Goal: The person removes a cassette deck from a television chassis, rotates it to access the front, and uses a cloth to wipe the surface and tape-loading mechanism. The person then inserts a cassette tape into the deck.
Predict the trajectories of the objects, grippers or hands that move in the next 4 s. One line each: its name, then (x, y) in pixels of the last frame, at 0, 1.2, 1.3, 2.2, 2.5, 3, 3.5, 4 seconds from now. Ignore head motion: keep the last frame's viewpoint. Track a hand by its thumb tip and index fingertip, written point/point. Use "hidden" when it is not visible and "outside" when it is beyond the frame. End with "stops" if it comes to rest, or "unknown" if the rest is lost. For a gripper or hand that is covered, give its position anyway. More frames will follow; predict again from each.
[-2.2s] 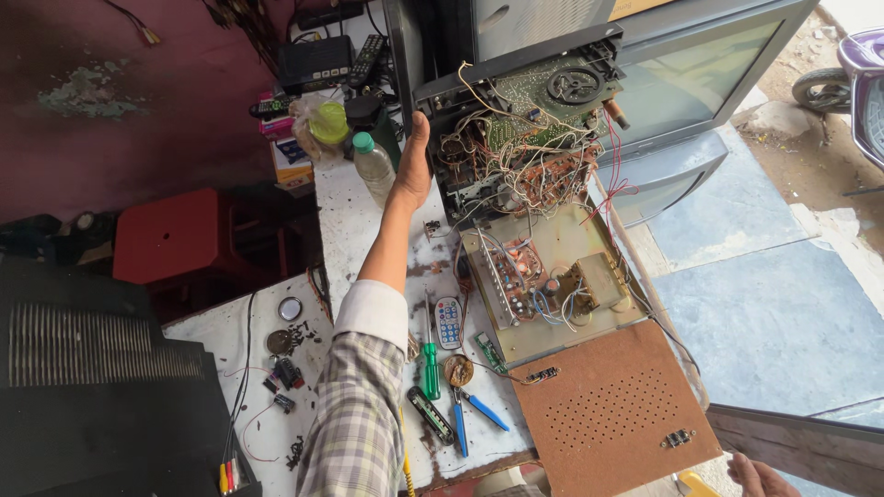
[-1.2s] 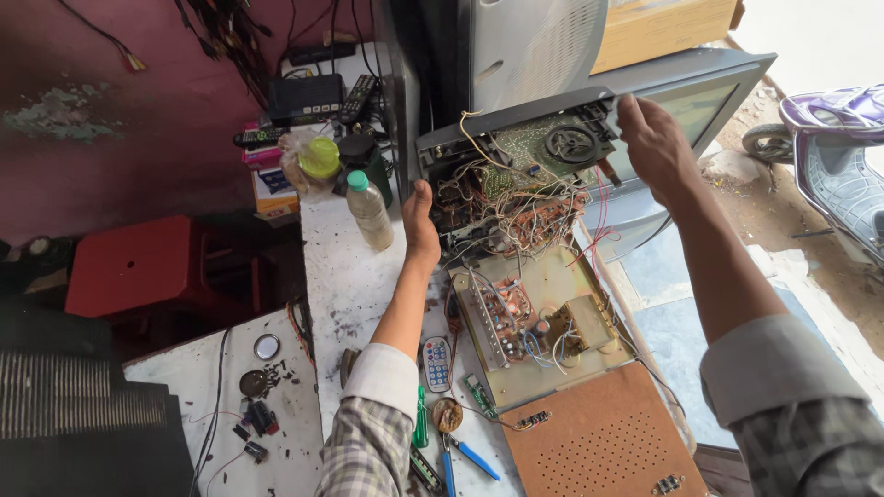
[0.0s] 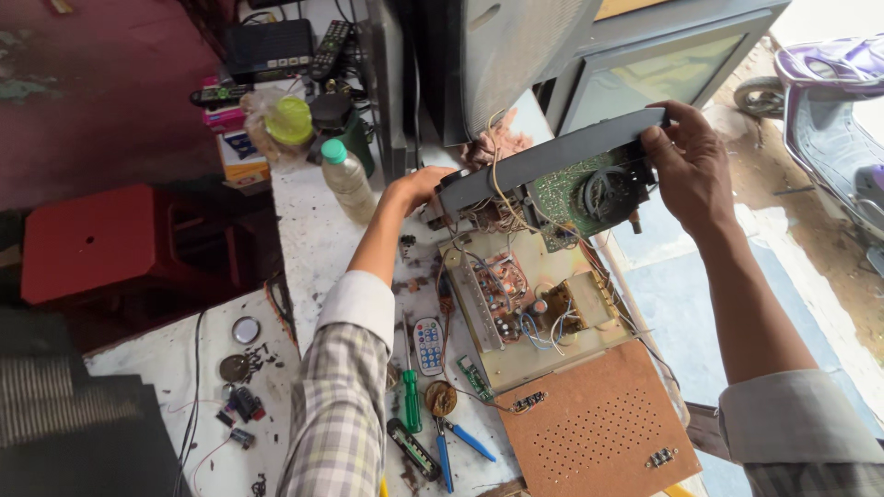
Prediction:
white cassette tape: hidden hidden hidden hidden hidden (467, 182) (487, 165) (489, 94)
left hand: (458, 184)/(464, 190) (473, 178)/(477, 177) (471, 179)/(477, 178) (439, 189)/(457, 187) (441, 192)/(456, 189) (458, 178)/(479, 161) (463, 174)/(463, 170) (479, 115)/(477, 99)
right hand: (644, 130)/(648, 108) (646, 141)/(646, 119) (647, 146)/(648, 122) (672, 167)/(672, 155) (668, 162)/(667, 153) (661, 160)/(660, 147) (661, 156)/(661, 143) (657, 149)/(655, 124)

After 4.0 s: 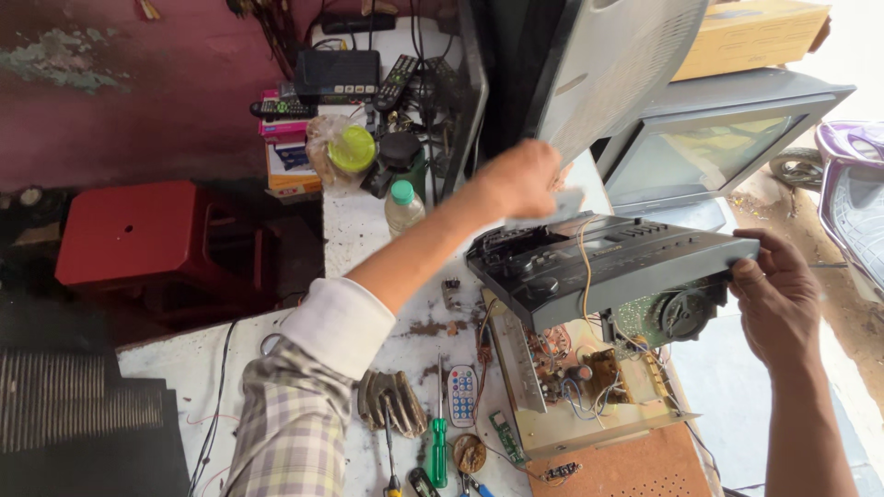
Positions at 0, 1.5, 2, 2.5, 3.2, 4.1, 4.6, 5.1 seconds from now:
white cassette tape: (564, 174) (530, 201) (530, 214) (533, 233) (522, 239) hidden hidden hidden
left hand: (549, 193)/(550, 176) (502, 191)/(525, 197) (501, 230)/(509, 233) (509, 232)/(507, 243) (492, 243)/(492, 252) (503, 239)/(507, 265) (515, 228)/(510, 232) (512, 233)/(513, 239)
right hand: (745, 265)/(743, 234) (733, 269)/(734, 251) (728, 272)/(728, 253) (731, 272)/(729, 248) (730, 274)/(729, 249) (722, 272)/(723, 245) (744, 277)/(747, 260) (741, 273)/(745, 245)

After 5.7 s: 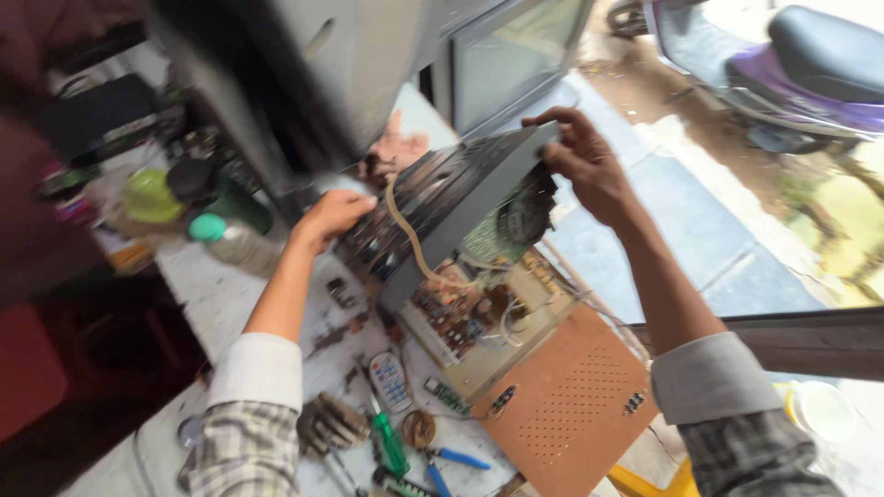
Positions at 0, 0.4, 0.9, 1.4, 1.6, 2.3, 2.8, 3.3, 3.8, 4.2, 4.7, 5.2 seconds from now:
black cassette deck panel with circuit boards: (449, 214) (430, 216) (448, 219) (467, 214) (464, 218) (460, 220) (459, 220) (455, 212) (445, 174) (433, 162) stops
left hand: (373, 202)/(375, 211) (299, 282)/(346, 235) (342, 229)/(356, 242) (365, 220)/(372, 222) (363, 228)/(370, 229) (366, 226)/(368, 229) (365, 224)/(369, 226) (364, 223)/(368, 222) (358, 215)/(363, 217) (341, 204)/(356, 210) stops
right hand: (545, 148)/(539, 121) (509, 139)/(504, 118) (539, 161)/(531, 131) (565, 168)/(563, 151) (560, 165)/(556, 149) (553, 167)/(550, 150) (550, 166)/(547, 149) (540, 151)/(537, 138) (519, 98)/(511, 76) (496, 71)/(492, 56) (498, 69)/(491, 53) (499, 68)/(493, 48)

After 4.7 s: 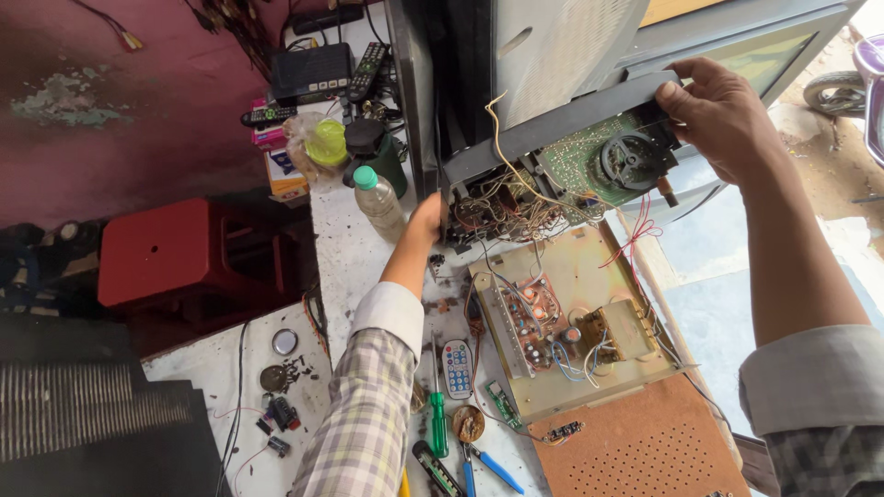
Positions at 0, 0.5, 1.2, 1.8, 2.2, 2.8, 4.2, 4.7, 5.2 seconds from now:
black cassette deck panel with circuit boards: (555, 170) (556, 167) (549, 167) (539, 171) (539, 169) (555, 174) (574, 201) (574, 202) (571, 191)
left hand: (452, 187)/(467, 200) (457, 189)/(462, 203) (450, 187)/(462, 200) (450, 187)/(461, 203) (445, 183)/(457, 199) (457, 194)/(468, 212) (489, 207)/(481, 216) stops
right hand: (662, 90)/(657, 75) (663, 88)/(661, 71) (669, 88)/(666, 69) (664, 84)/(657, 71) (665, 84)/(662, 65) (670, 98)/(668, 81) (684, 140)/(676, 119) (679, 138)/(672, 119) (680, 120)/(676, 104)

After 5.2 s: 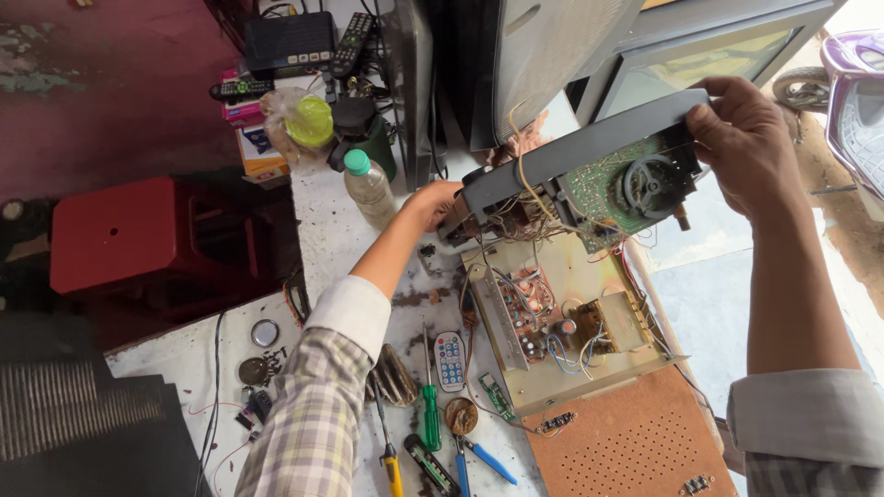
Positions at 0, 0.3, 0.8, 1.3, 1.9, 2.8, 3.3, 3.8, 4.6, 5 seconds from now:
black cassette deck panel with circuit boards: (569, 177) (576, 165) (557, 171) (555, 159) (581, 196) (594, 197) (586, 184) (587, 188) (584, 185) (582, 183)
left hand: (473, 190)/(472, 197) (472, 174)/(472, 187) (431, 133)/(434, 164) (418, 91)/(436, 126) (450, 141)/(430, 188) (465, 152)/(457, 187) (467, 130)/(435, 121) (467, 134)/(429, 115) (462, 137)/(423, 115) (456, 136)/(423, 111)
right hand: (693, 106)/(689, 87) (697, 89)/(692, 75) (683, 79)/(692, 79) (733, 131)/(722, 123) (762, 316)/(735, 302) (829, 474)/(813, 460) (652, 250)/(637, 241) (636, 233)/(632, 222) (644, 214)/(634, 212) (644, 210)/(630, 210)

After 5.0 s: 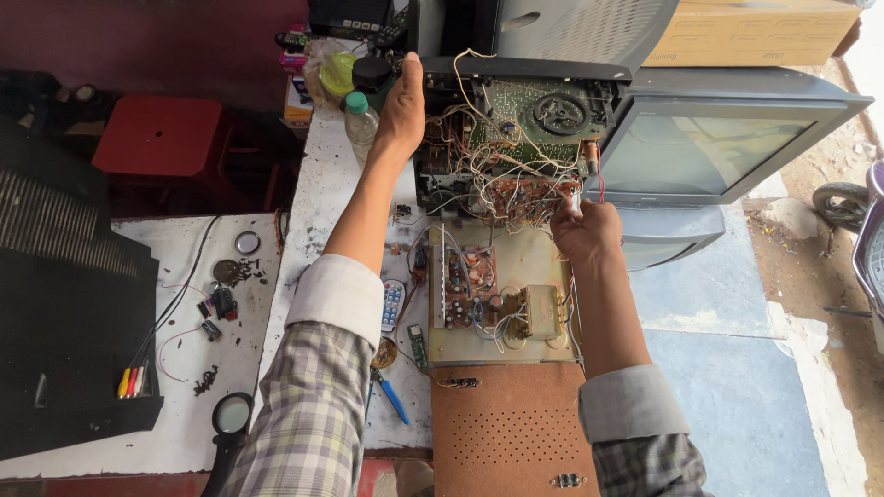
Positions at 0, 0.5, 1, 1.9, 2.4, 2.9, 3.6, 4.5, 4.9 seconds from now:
left hand: (411, 57)/(410, 61) (418, 60)/(417, 63) (416, 63)/(419, 66) (421, 67)/(423, 66) (414, 76)/(415, 87) (431, 103)/(448, 111) (430, 136)/(426, 123) (439, 134)/(441, 128) (422, 100)/(432, 99)
right hand: (586, 202)/(576, 202) (594, 201)/(577, 209) (596, 202)/(577, 213) (607, 194)/(578, 208) (644, 212)/(629, 212) (635, 79)/(624, 73) (630, 86)/(618, 80) (621, 89)/(610, 86) (621, 90)/(609, 87)

